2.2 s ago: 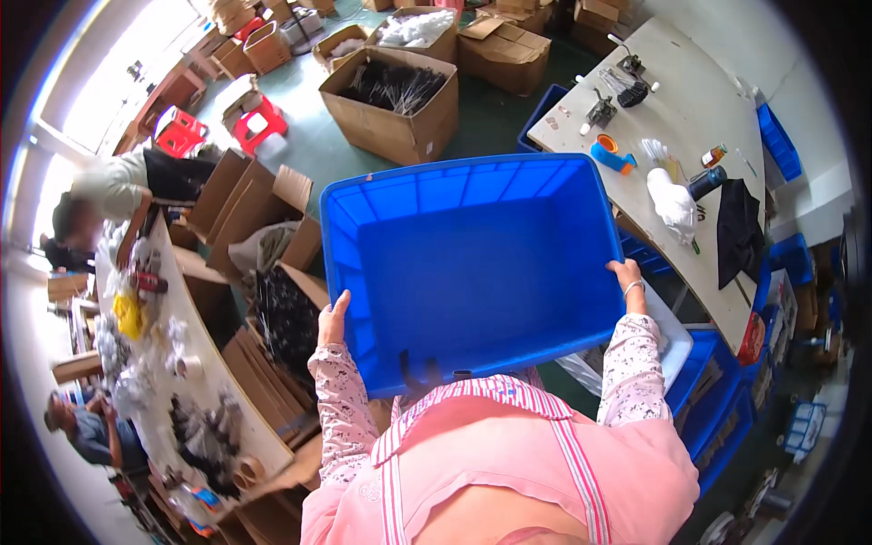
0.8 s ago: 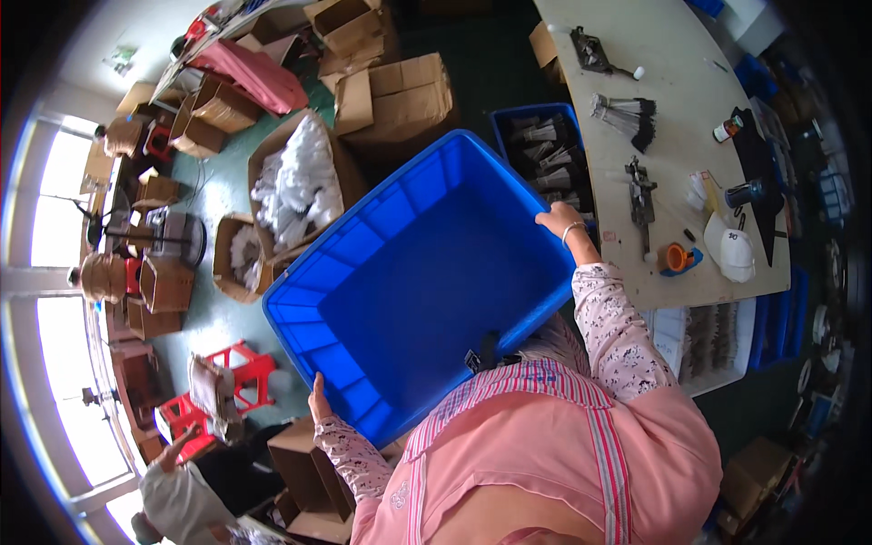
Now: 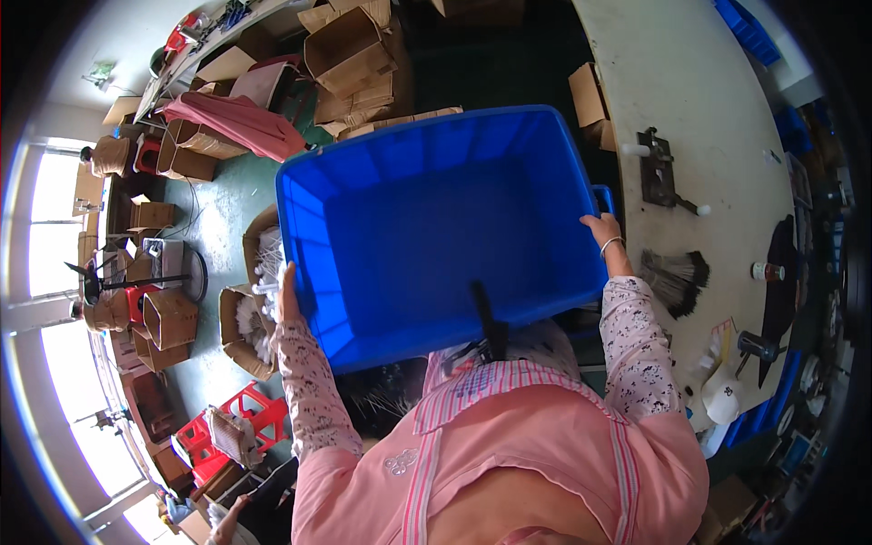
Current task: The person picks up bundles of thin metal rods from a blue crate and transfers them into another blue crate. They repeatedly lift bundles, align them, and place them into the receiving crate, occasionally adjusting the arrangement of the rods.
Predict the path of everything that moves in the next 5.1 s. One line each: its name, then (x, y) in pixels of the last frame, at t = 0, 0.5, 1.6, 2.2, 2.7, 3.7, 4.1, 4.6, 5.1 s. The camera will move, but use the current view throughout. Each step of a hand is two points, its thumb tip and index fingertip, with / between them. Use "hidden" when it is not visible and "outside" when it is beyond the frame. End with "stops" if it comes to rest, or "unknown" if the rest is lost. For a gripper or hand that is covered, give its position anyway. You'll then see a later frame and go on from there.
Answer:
blue plastic crate: (439, 234) (407, 152) (415, 140) stops
bundle of wire brushes with tag: hidden hidden (583, 241) (584, 263) (598, 265) (539, 202) (540, 201) (554, 199) (541, 195)
single thin wire brush: hidden hidden hidden hidden hidden hidden (612, 237) (663, 227) (663, 227)
left hand: (287, 265)/(297, 264) (295, 154)/(297, 172) (401, 146)/(385, 135) (529, 271)/(530, 266) (508, 255)/(505, 253) (536, 225)/(544, 221) (538, 218)/(549, 209) (536, 197)/(554, 191) (536, 199)/(554, 197)
right hand: (582, 218)/(588, 223) (516, 163)/(523, 172) (514, 197)/(504, 204) (580, 269)/(579, 281) (585, 267)/(594, 281) (593, 250)/(595, 253) (592, 249)/(594, 248) (649, 228)/(663, 236) (671, 287)/(690, 298)

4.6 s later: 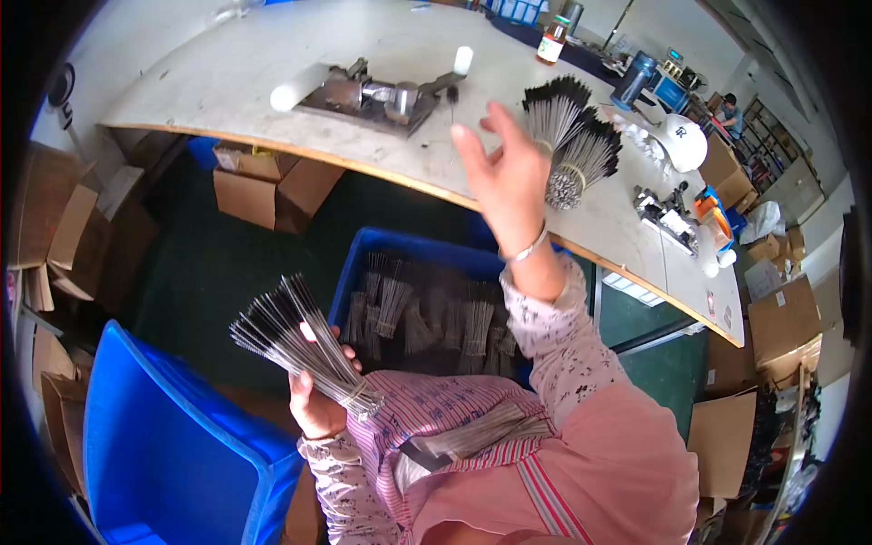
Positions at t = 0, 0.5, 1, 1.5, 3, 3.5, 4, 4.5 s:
bundle of wire brushes with tag: (307, 347) (295, 370) (254, 389) (243, 422) (238, 414) (312, 373) (376, 319) (450, 256)
bundle of wire brushes: (583, 161) (583, 161) (544, 135) (573, 163) (553, 234) (569, 181) (532, 205) (539, 196)
bundle of wire brushes: (550, 120) (550, 120) (533, 112) (555, 135) (526, 210) (547, 163) (496, 202) (503, 189)
left hand: (302, 376)/(310, 326) (303, 383)/(316, 336) (275, 402)/(261, 354) (217, 416)/(241, 402) (285, 401)/(275, 390) (343, 373)/(339, 341) (396, 332)/(391, 290) (492, 279)/(452, 232)
right hand: (457, 141)/(484, 119) (583, 143)/(602, 120) (528, 165)/(536, 133) (575, 172)/(592, 136) (288, 392)/(287, 386) (572, 209)/(607, 162) (555, 245)/(570, 177) (559, 240)/(584, 167)

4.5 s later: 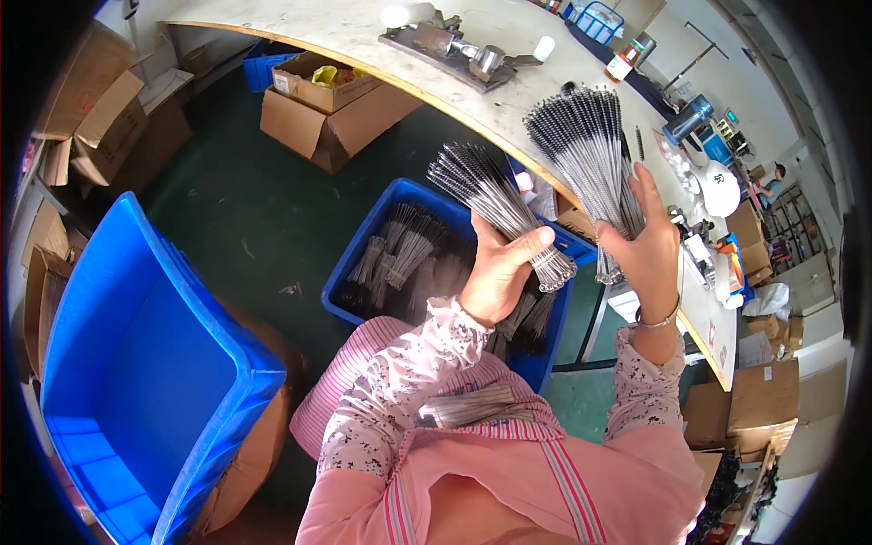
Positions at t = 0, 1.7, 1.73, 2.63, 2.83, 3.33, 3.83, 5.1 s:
bundle of wire brushes with tag: (501, 211) (291, 317) (286, 326) (104, 371) (137, 352) (134, 360) (158, 356) hidden
bundle of wire brushes: (599, 177) (388, 260) (389, 259) (113, 296) (139, 294) (154, 314) stops
bundle of wire brushes: (575, 157) (269, 364) (266, 367) (109, 392) (142, 372) (138, 379) (162, 382) hidden
left hand: (545, 233)/(514, 186) (274, 369)/(313, 299) (265, 376)/(309, 304) (100, 362)/(105, 359) (169, 361)/(144, 344) (131, 344)/(142, 343) (150, 346)/(167, 352) (247, 285)/(234, 262)
right hand: (606, 223)/(642, 165) (411, 303)/(414, 240) (413, 295)/(414, 236) (116, 296)/(99, 290) (144, 298)/(125, 292) (134, 276)/(128, 262) (338, 332)/(335, 332) (400, 270)/(403, 275)

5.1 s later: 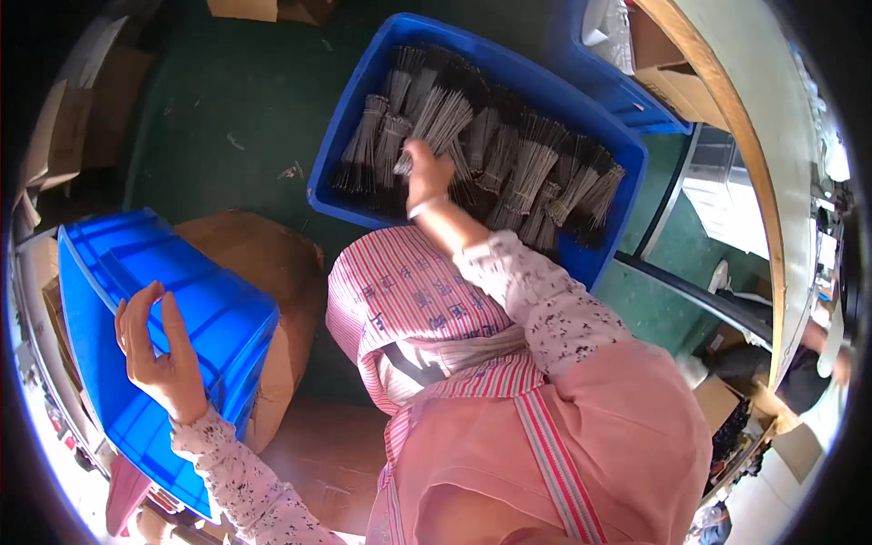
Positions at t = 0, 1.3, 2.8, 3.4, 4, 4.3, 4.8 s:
bundle of wire brushes: (439, 125) (244, 232) (101, 393) (191, 410) hidden hidden hidden
bundle of wire brushes: hidden (498, 132) (89, 372) (174, 398) hidden hidden hidden
left hand: (174, 294)/(151, 274) (271, 222)/(288, 206) (98, 388)/(95, 314) (157, 390)/(179, 372) (97, 353)/(107, 304) (193, 188)/(199, 154) (245, 165)/(252, 150)
right hand: (409, 143)/(417, 145) (489, 137)/(488, 119) (279, 301)/(214, 217) (341, 230)/(328, 234) (618, 154)/(614, 154) (498, 172)/(508, 163) (437, 162)/(456, 147)

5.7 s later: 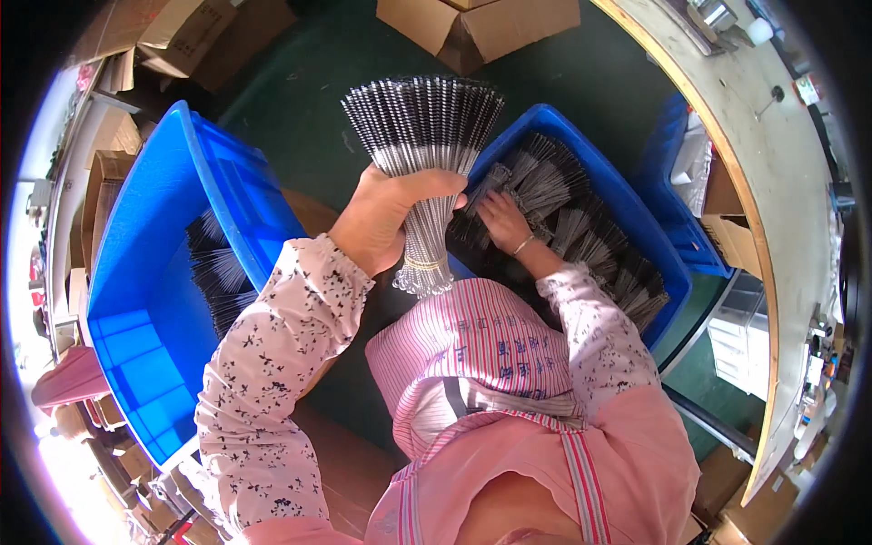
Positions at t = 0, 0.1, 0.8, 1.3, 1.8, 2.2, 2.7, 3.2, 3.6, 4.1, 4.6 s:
bundle of wire brushes: (424, 177) (407, 183) (396, 201) (405, 201) (398, 195) (400, 194) (374, 169) (375, 164) (376, 159) (386, 164) (391, 164)
bundle of wire brushes: hidden hidden hidden hidden (510, 239) (496, 225) (513, 203) (476, 142) (470, 115) (463, 145) (452, 134)
bundle of wire brushes: hidden hidden hidden hidden hidden (510, 223) (559, 213) (530, 171) (527, 165) (528, 191) (510, 163)
left hand: (453, 179)/(456, 162) (444, 183)/(445, 168) (439, 168)/(436, 161) (448, 169)/(442, 159) (441, 163)/(434, 157) (435, 159)/(427, 156) (409, 145)/(403, 142) (399, 132)/(400, 139) (396, 131)/(397, 138) (396, 139)/(403, 145) (398, 124)/(410, 142)
right hand: (486, 223)/(476, 203) (486, 225)/(474, 206) (493, 204)/(485, 197) (510, 217)/(484, 204) (521, 250)/(516, 220) (512, 261)/(524, 231) (554, 246)/(516, 238) (533, 191)/(465, 181) (531, 164)/(454, 167) (512, 151)/(442, 170) (491, 174)/(446, 176)

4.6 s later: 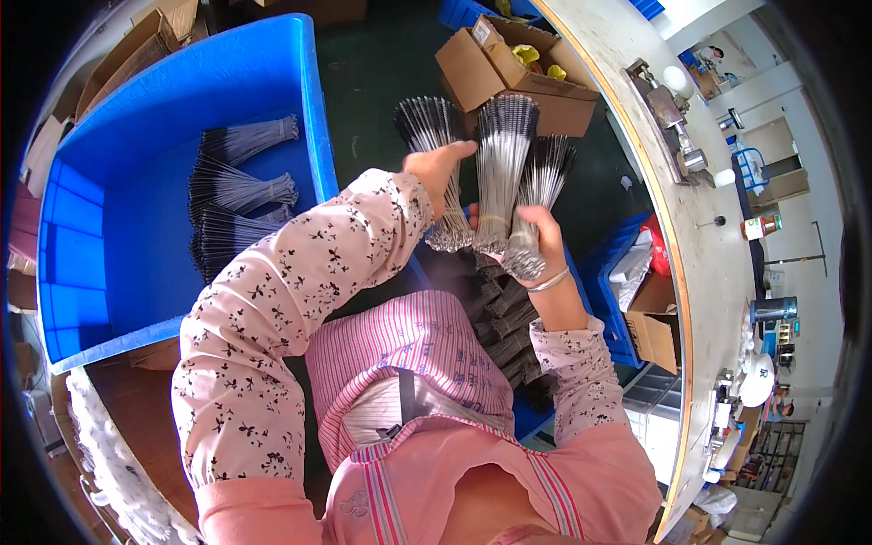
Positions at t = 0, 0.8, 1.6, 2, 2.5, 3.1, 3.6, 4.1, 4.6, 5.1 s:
bundle of wire brushes: (436, 170) (452, 115) (101, 186) (124, 202) (124, 202) (124, 202) (124, 202) (124, 202) hidden hidden
bundle of wire brushes: (501, 170) (483, 109) (114, 211) (127, 236) (127, 236) (127, 236) (127, 236) (127, 236) hidden hidden
bundle of wire brushes: (538, 204) (559, 161) (321, 197) (345, 192) (222, 195) (162, 260) (129, 279) (129, 279) hidden hidden
left hand: (467, 144)/(460, 161) (475, 96)/(491, 101) (105, 222)/(101, 167) (97, 218)/(85, 175) (63, 191)/(57, 188) (52, 181)/(41, 179) (46, 213)/(38, 217) (38, 199)/(35, 198) (393, 101)/(399, 71) (476, 304)/(477, 294)
right hand: (524, 206)/(484, 196) (538, 206)/(518, 150) (309, 252)/(316, 211) (321, 253)/(326, 221) (198, 234)/(224, 230) (119, 232)/(117, 234) (146, 154)/(137, 154) (560, 354)/(557, 352) (530, 361)/(533, 377) (550, 375)/(547, 380)

